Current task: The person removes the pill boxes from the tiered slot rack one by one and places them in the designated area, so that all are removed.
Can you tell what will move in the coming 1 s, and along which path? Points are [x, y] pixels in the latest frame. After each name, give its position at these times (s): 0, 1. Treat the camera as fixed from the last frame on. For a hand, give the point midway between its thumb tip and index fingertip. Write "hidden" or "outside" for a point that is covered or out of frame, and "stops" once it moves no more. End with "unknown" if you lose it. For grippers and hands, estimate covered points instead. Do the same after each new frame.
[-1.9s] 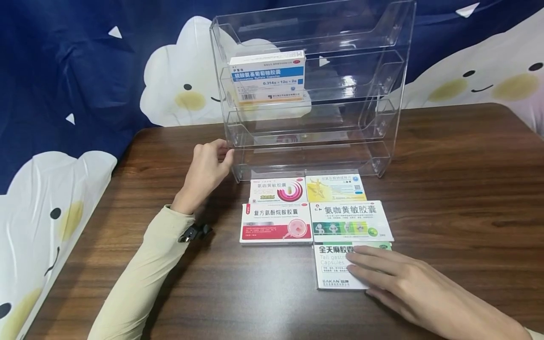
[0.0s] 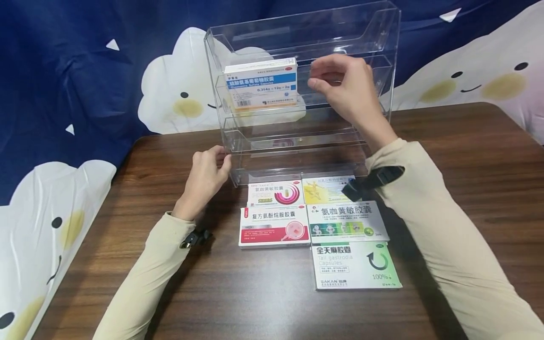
right hand: [316, 77] [302, 75]

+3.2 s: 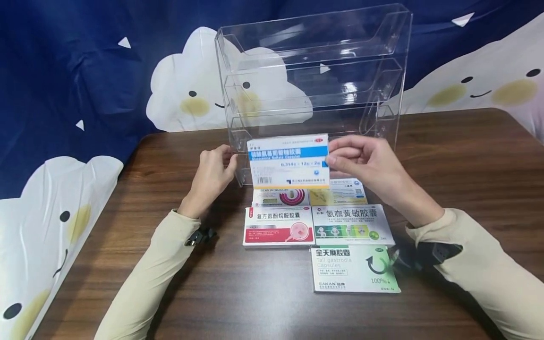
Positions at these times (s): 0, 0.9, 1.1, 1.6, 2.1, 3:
blue and white pill box with orange stripe: [289, 161] [275, 233] [275, 242] [274, 270] [272, 278] [280, 272]
right hand: [333, 155] [316, 218] [317, 222] [309, 252] [293, 291] [301, 288]

